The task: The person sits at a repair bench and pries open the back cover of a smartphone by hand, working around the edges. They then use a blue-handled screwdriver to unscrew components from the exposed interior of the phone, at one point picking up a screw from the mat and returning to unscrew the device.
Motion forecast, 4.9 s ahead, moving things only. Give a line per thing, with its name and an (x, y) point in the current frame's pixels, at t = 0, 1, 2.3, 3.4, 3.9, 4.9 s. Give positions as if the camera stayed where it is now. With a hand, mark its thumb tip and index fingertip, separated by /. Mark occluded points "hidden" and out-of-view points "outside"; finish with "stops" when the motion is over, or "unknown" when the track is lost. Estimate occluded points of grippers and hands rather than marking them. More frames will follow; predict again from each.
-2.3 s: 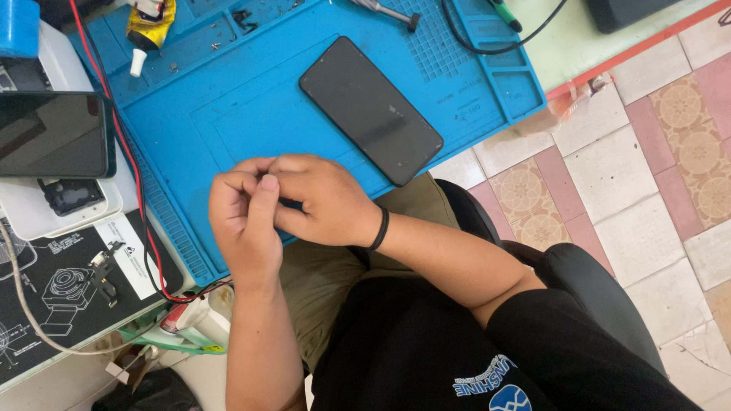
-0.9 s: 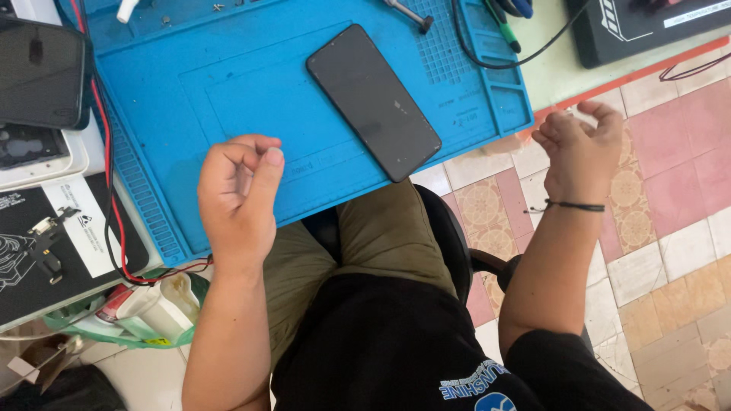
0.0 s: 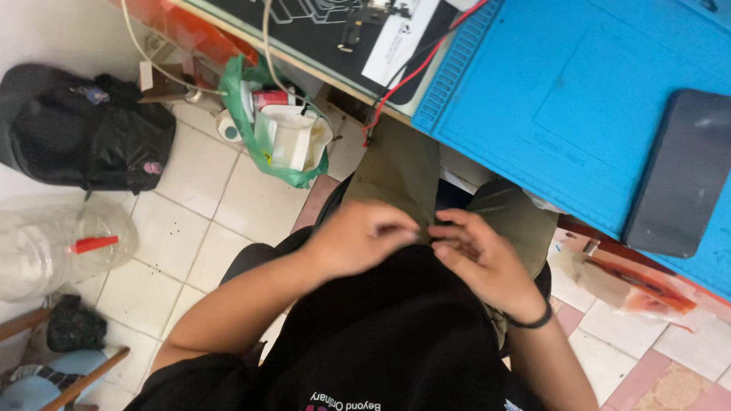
black smartphone with worn back cover: (682, 174) (682, 174) (631, 127) (582, 98) (521, 105) (522, 126)
left hand: (407, 238)/(408, 229) (288, 125)/(257, 112) (608, 152)/(610, 137) (568, 127)/(568, 76) (507, 151)/(513, 82) (509, 177)/(524, 104)
right hand: (445, 251)/(444, 218) (453, 250)/(449, 234) (538, 183)/(610, 135) (545, 165)/(567, 160) (617, 181)/(627, 165) unknown

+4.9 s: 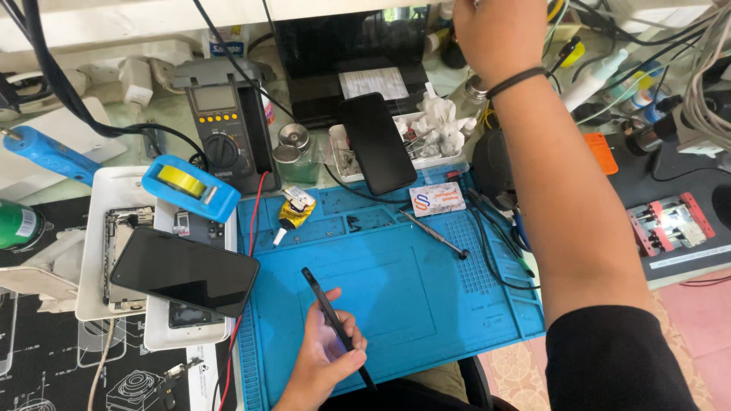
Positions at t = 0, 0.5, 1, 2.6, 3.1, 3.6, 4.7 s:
black smartphone with worn back cover: (338, 328) (339, 327) (335, 328) (329, 297) (335, 306) (338, 299) (322, 299)
left hand: (362, 356)/(339, 292) (364, 356)/(339, 291) (358, 353)/(334, 292) (364, 310)/(322, 273) (364, 318)/(330, 280) (373, 312)/(329, 288) (354, 306)/(310, 283)

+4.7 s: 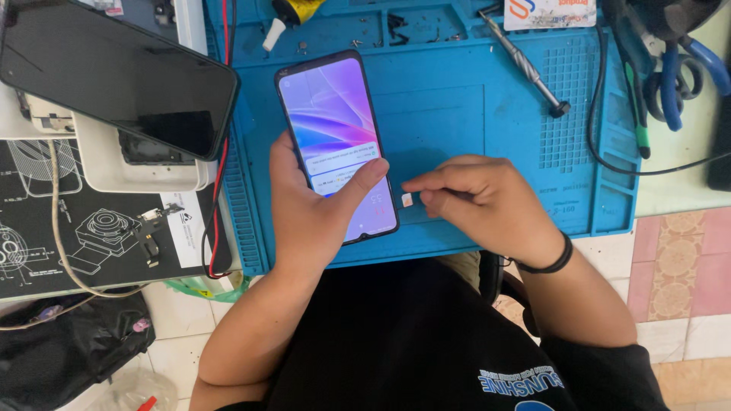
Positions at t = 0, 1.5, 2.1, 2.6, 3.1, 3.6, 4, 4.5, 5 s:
black smartphone with worn back cover: (337, 148) (349, 153) (372, 179) (377, 203) (388, 222) (400, 219) (411, 225) (471, 176) (500, 133)
SIM card tray: (411, 200) (429, 67) stops
left hand: (380, 164)/(323, 126) (395, 191)/(343, 125) (371, 213)/(385, 143) (347, 231)/(415, 193) (358, 267)/(426, 199) (368, 275)/(434, 186) (378, 291)/(434, 186) (432, 245)/(478, 158) (452, 201)/(488, 123)
right hand: (435, 198)/(411, 188) (416, 235)/(405, 210) (392, 214)/(394, 182) (423, 181)/(440, 144) (437, 199)/(460, 172) (446, 203)/(468, 184) (458, 200)/(478, 191) (527, 164)/(534, 149) (571, 115)/(573, 92)

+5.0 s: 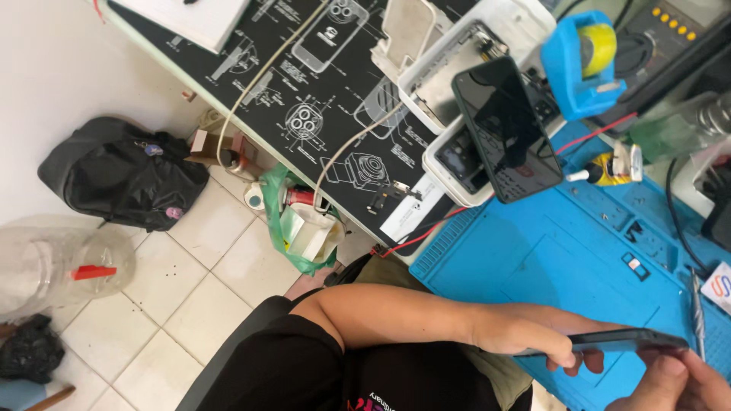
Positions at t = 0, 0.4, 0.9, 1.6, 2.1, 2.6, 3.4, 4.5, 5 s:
black smartphone with worn back cover: (611, 341) (623, 339) (617, 337) (538, 328) (535, 323) (501, 286) (503, 311) (512, 315) (536, 276)
black phone with dark screen: (720, 223) (720, 223) (720, 223) (720, 223) (720, 223) (720, 223) (720, 223) outside outside
left hand: (563, 356)/(626, 329) (572, 357)/(641, 333) (574, 356)/(642, 330) (508, 339)/(543, 350) (523, 339)/(544, 333) (512, 317)/(525, 308) (502, 340)/(531, 326) (519, 334)/(540, 322) (552, 221)/(574, 250)
right hand: (665, 378)/(675, 364) (677, 366)/(686, 358) (663, 360)/(680, 353) (591, 331)/(617, 336) (584, 345)/(608, 338) (721, 380)/(724, 381) outside (690, 237)/outside unknown

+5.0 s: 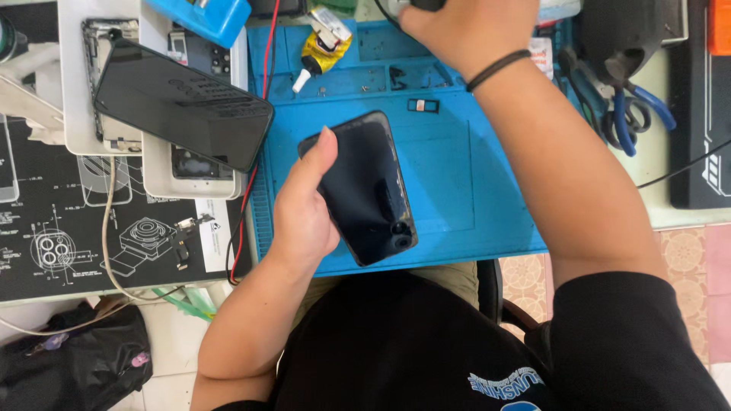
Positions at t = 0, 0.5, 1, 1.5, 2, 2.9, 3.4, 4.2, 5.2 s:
black smartphone with worn back cover: (360, 188) (355, 187) (358, 189) (353, 189) (357, 193) (366, 222) (359, 207) (302, 191) (274, 180)
left hand: (322, 136)/(371, 138) (309, 131)/(358, 132) (307, 124)/(373, 132) (290, 125)/(363, 148) (296, 126)/(368, 151) (348, 184)/(361, 204) (368, 172)/(379, 170) (290, 142)/(303, 136) (257, 127)/(269, 126)

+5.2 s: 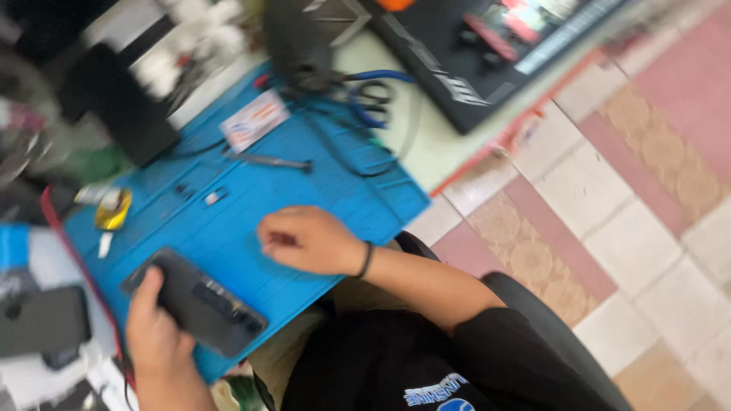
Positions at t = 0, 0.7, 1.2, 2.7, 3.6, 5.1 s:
black smartphone with worn back cover: (196, 303) (243, 292) (241, 297) (253, 289) (255, 286) (269, 307)
black phone with dark screen: (120, 105) (120, 105) (120, 105) (120, 105) (141, 85) (174, 101)
dark gray rounded pouch: (298, 46) (308, 35) (398, 204) hidden hidden hidden
left hand: (153, 274)/(166, 264) (214, 261)/(224, 252) (215, 266)/(225, 256) (226, 256)/(236, 246) (229, 253)/(245, 241) (251, 280)/(265, 275)
right hand: (271, 253)/(272, 245) (331, 78)/outside (460, 203)/(396, 166) (369, 343)/(357, 328) (209, 99)/(162, 79) (263, 26)/(236, 5)

